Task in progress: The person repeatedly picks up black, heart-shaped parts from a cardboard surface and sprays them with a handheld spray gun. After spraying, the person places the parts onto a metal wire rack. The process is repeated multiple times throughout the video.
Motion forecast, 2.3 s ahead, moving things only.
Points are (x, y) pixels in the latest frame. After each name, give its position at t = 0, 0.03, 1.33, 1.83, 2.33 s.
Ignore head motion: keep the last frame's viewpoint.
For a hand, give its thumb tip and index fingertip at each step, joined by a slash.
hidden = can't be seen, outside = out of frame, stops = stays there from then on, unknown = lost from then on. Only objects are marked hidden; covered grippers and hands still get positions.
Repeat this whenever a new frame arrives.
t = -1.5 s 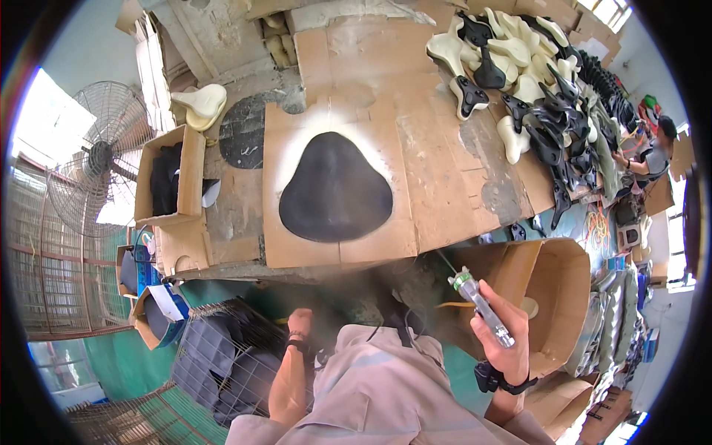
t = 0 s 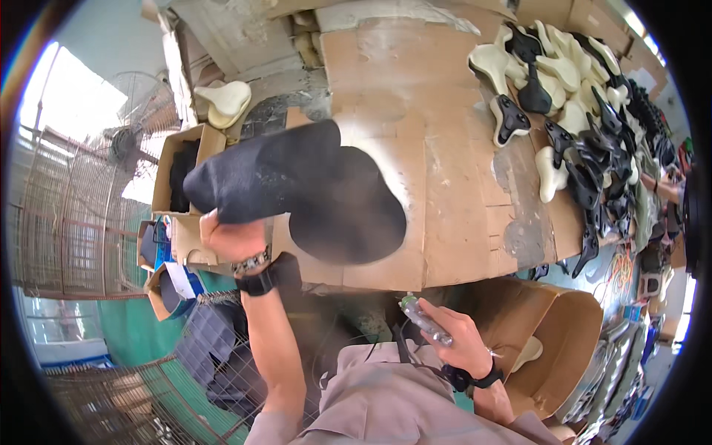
black heart-shaped saddle cover: (261, 172) (251, 188) (156, 358) (195, 359) (179, 363)
metal spray gun: (424, 318) (418, 318) (254, 357) (248, 358) (287, 362)
left hand: (215, 215)/(223, 186) (206, 231)/(214, 200) (166, 374)/(167, 374) (204, 384)/(204, 382) (220, 349)/(217, 345)
right hand: (428, 335)/(423, 304) (424, 334)/(418, 303) (256, 366)/(252, 349) (251, 365)/(245, 352) (289, 370)/(285, 353)

